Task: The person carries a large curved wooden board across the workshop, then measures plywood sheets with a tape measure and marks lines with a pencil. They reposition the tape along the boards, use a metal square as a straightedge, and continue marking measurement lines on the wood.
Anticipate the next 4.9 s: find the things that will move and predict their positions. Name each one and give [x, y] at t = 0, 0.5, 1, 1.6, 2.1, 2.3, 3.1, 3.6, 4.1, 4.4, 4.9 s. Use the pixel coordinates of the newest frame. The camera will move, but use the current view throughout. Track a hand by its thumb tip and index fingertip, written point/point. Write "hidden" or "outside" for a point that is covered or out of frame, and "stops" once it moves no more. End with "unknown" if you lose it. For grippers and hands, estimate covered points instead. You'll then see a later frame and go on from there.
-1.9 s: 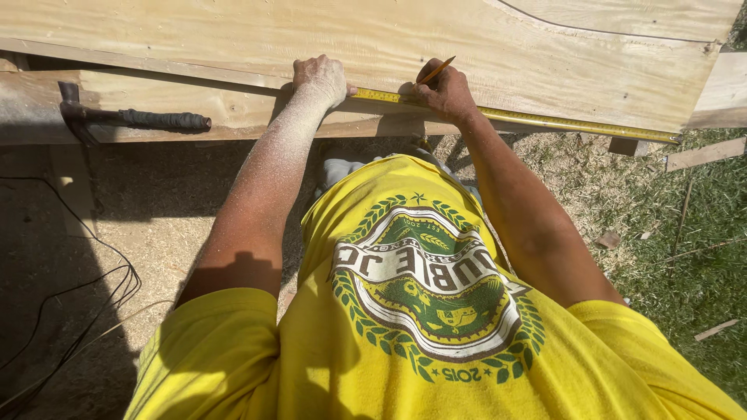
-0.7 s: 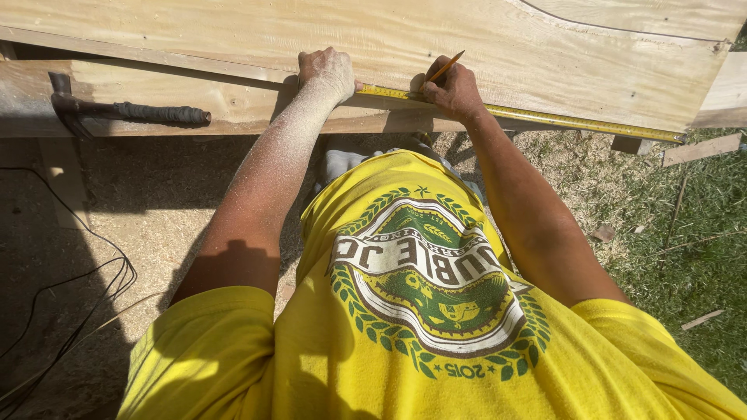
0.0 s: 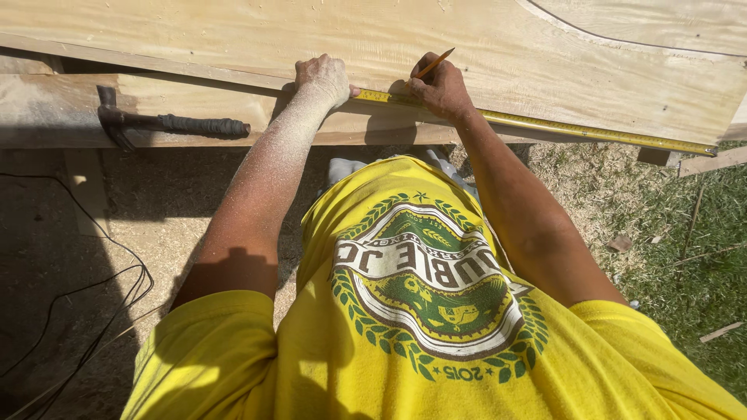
tape measure with yellow blade: [365, 94] [342, 91] [344, 92] [344, 93] [342, 92] [311, 90] [240, 74] [242, 76] [244, 77] [243, 76] [152, 62]
orange pencil: [435, 63] [385, 63] [384, 65] [384, 63] [387, 62] [364, 53] [281, 47] [283, 44] [285, 45] [286, 42] [198, 40]
left hand: [368, 94]/[335, 80] [344, 89]/[315, 76] [345, 91]/[316, 80] [345, 91]/[318, 77] [342, 91]/[317, 79] [310, 88]/[288, 79] [239, 69]/[212, 68] [240, 70]/[215, 70] [240, 72]/[214, 69] [241, 70]/[214, 67] [148, 58]/[123, 57]
right hand: [403, 75]/[409, 72] [356, 73]/[362, 67] [360, 77]/[364, 70] [358, 75]/[364, 69] [358, 72]/[365, 65] [333, 63]/[338, 60] [252, 55]/[262, 50] [254, 54]/[263, 51] [257, 55]/[265, 50] [256, 53]/[263, 50] [171, 47]/[181, 46]

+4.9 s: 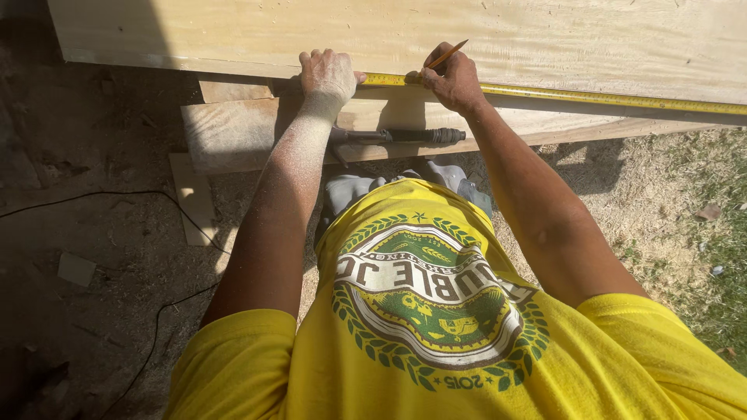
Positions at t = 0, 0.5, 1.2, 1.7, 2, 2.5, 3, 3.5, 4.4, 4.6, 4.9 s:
tape measure with yellow blade: [372, 78] [348, 75] [349, 78] [348, 78] [348, 78] [301, 73] [242, 65] stops
orange pencil: [447, 55] [423, 46] [421, 48] [422, 46] [422, 48] [366, 40] [315, 32] [320, 40] stops
left hand: [373, 75]/[342, 75] [350, 67]/[324, 70] [348, 71]/[319, 73] [348, 70]/[320, 73] [349, 72]/[320, 75] [302, 67]/[273, 66] [243, 65]/[213, 67] [244, 70]/[206, 64] stops
right hand: [417, 64]/[422, 61] [393, 53]/[399, 50] [397, 60]/[401, 55] [396, 59]/[400, 53] [397, 59]/[401, 53] [336, 50]/[345, 49] [287, 40]/[294, 38] [292, 48]/[301, 45] stops

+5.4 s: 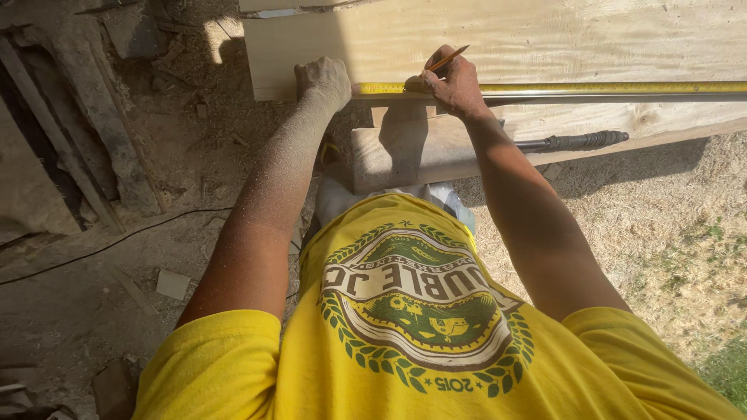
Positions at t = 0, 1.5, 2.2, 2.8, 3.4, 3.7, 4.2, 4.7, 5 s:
tape measure with yellow blade: [364, 89] [329, 89] [332, 89] [348, 134] [199, 238] [167, 287] [71, 290] outside outside
orange pencil: [448, 58] [402, 57] [409, 57] [412, 73] [205, 167] [134, 230] [39, 270] outside outside
left hand: [360, 80]/[333, 80] [333, 85]/[300, 79] [332, 84]/[304, 81] [360, 133]/[336, 116] [212, 213]/[197, 212] [143, 249]/[157, 247] [45, 278]/[75, 270] outside outside
right hand: [418, 67]/[425, 64] [377, 72]/[382, 68] [377, 64]/[384, 62] [396, 80]/[396, 90] [202, 181]/[215, 172] [134, 246]/[144, 233] [50, 291]/[66, 276] outside outside

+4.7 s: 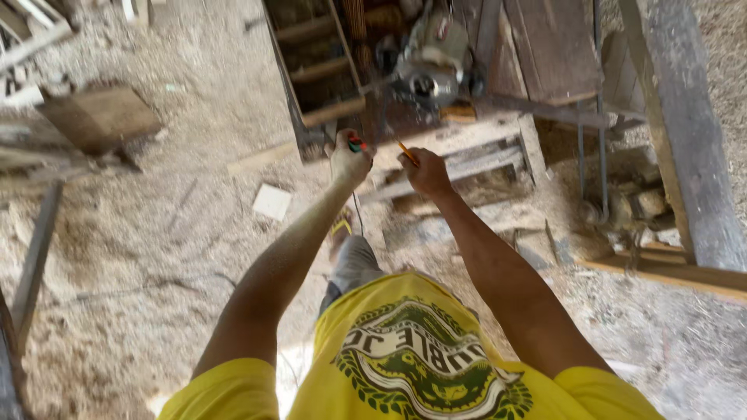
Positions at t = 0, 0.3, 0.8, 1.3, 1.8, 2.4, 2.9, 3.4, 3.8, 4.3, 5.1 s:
tape measure with yellow blade: [356, 146] [345, 96] [342, 86] [338, 76] [338, 76] [338, 76] [338, 76] [338, 76] [338, 76] [338, 76] hidden
orange pencil: [407, 153] [396, 110] [393, 96] [463, 95] [478, 122] [476, 119] [477, 122] [484, 130] [537, 115] [598, 244] outside
L-shaped metal square: [514, 105] [514, 105] [514, 105] [514, 105] [514, 105] [491, 95] [492, 96] [490, 102] [558, 64] [666, 198] outside
left hand: [371, 148]/[352, 129] [360, 111]/[344, 79] [353, 111]/[347, 79] [447, 111]/[450, 73] [461, 140]/[462, 109] [460, 134]/[464, 111] [452, 138]/[455, 116] [453, 138]/[458, 118] [478, 143]/[482, 121] [517, 260]/[539, 230] outside
right hand: [398, 155]/[403, 156] [391, 112]/[396, 108] [390, 96]/[393, 95] [470, 101]/[467, 92] [491, 140]/[491, 115] [490, 135]/[491, 104] [491, 128]/[492, 107] [493, 155]/[497, 122] [522, 111]/[529, 125] [599, 224]/[563, 225] outside

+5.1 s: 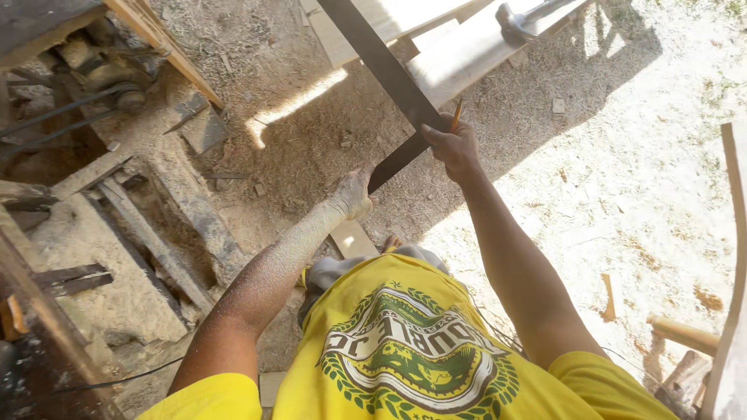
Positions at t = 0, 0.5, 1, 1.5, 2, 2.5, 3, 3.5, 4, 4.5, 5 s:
orange pencil: [456, 114] [457, 67] [437, 34] [436, 18] [417, 32] [419, 17] stops
L-shaped metal square: [409, 98] [435, 28] outside outside outside outside outside outside outside outside outside
left hand: [376, 200]/[373, 170] [374, 144]/[376, 120] [363, 99]/[365, 79] [366, 72]/[367, 48] [350, 88]/[349, 70] [348, 66]/[355, 40] [348, 70]/[359, 35] [349, 70]/[364, 25] [350, 75]/[350, 23] [352, 79]/[348, 31] [351, 86]/[347, 38]
right hand: [425, 126]/[424, 122] [434, 84]/[429, 85] [414, 45]/[413, 52] [412, 32]/[417, 37] [396, 40]/[392, 49] [395, 23]/[396, 33] [398, 27]/[396, 35] stops

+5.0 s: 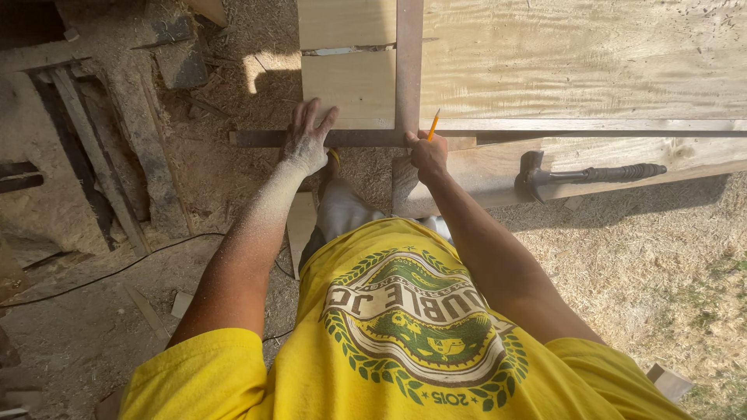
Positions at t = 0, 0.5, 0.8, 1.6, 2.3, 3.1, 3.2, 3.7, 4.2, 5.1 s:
orange pencil: [433, 126] [434, 126] [434, 124] [432, 123] [433, 122] [433, 121] [434, 121] [430, 110] [415, 99] [426, 124]
L-shaped metal square: [407, 102] [407, 101] [407, 101] [405, 101] [406, 101] [406, 101] [407, 98] [410, 72] [402, 64] [406, 93]
left hand: [329, 146]/[345, 98] [322, 142]/[345, 98] [319, 142]/[345, 99] [330, 146]/[342, 101] [331, 145]/[342, 101] [327, 144]/[342, 104] [324, 138]/[344, 101] [335, 156]/[329, 116] [356, 174]/[333, 147] [368, 156]/[384, 112]
right hand: [402, 122]/[404, 131] [401, 122]/[403, 131] [401, 121]/[404, 130] [398, 125]/[407, 131] [400, 118]/[401, 126] [400, 118]/[406, 128] [401, 118]/[408, 127] [398, 121]/[402, 119] [394, 107]/[397, 120] [401, 118]/[396, 129]

